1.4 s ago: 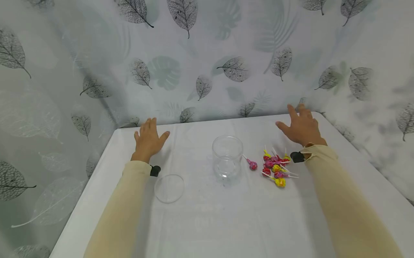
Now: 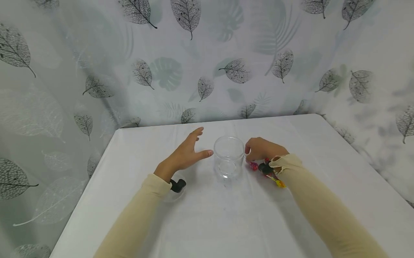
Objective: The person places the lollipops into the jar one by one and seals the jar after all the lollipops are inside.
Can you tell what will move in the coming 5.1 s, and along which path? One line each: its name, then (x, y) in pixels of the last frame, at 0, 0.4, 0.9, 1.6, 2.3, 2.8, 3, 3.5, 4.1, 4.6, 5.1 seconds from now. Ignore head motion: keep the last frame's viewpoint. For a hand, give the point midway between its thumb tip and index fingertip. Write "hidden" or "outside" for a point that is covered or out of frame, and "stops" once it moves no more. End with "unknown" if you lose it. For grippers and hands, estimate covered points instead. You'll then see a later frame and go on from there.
pink lollipop: (254, 166) (254, 166) (252, 164) (255, 158) (254, 153) (251, 148) (250, 145) (248, 143) (247, 141) (246, 140) (243, 136)
left hand: (209, 139) (220, 145) (225, 147) (232, 148) (229, 148) (226, 147) stops
right hand: (249, 159) (250, 158) (248, 157) (253, 148) (257, 143) (255, 139) (254, 136) (254, 133) (253, 132) (253, 131) (251, 128)

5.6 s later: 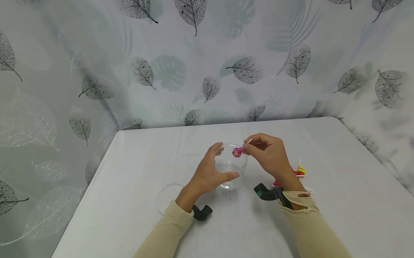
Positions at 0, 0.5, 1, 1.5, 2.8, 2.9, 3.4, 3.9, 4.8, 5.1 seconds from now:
pink lollipop: (237, 152) (228, 164) (229, 172) (231, 180) stops
red lollipop: hidden hidden hidden hidden hidden hidden (293, 167) (288, 157) (275, 145) (271, 144)
right hand: (247, 144) (233, 157) (228, 159) (264, 137) (287, 161) (288, 162) (291, 157) (292, 144) (287, 135) (283, 134)

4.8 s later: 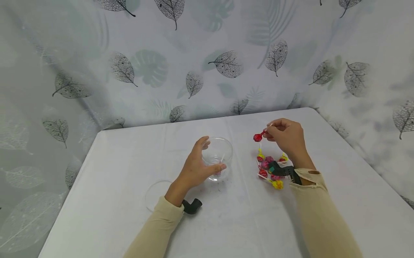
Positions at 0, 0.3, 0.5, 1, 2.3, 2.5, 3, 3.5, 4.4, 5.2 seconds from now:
red lollipop: (258, 137) (255, 136) (251, 135) (245, 134) (234, 138) (231, 140) (224, 147) (223, 153) (218, 162) (218, 162)
right hand: (269, 127) (265, 125) (263, 125) (258, 124) (247, 128) (244, 130) (234, 135) (227, 142) (241, 136) (279, 154)

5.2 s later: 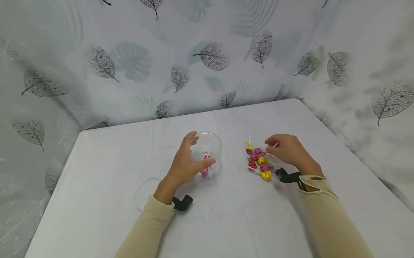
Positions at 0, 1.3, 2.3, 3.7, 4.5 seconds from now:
pink lollipop: (254, 157) (253, 156) (242, 140) (224, 134) (216, 138)
right hand: (267, 146) (263, 150) (255, 135) (238, 128) (231, 132)

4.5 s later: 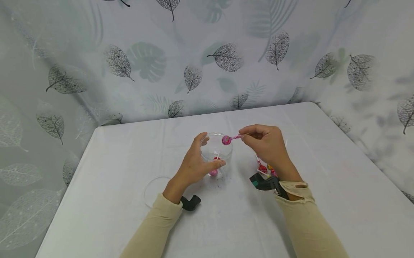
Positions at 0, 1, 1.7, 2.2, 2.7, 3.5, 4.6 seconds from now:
pink lollipop: (227, 140) (218, 149) (216, 154) hidden hidden hidden hidden
right hand: (243, 134) (232, 140) (227, 144) (225, 144) (256, 129) (282, 139) (290, 139)

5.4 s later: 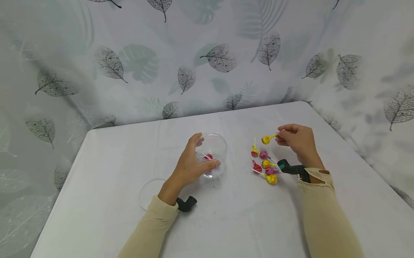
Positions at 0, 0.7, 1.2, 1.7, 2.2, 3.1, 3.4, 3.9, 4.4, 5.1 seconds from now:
yellow lollipop: (267, 139) (259, 136) (254, 134) (249, 133) (244, 132) (229, 129) (224, 132) (218, 135) (213, 143) (209, 150)
right hand: (280, 129) (275, 127) (270, 125) (265, 124) (260, 123) (247, 120) (241, 122) (235, 127) (229, 133) (220, 140)

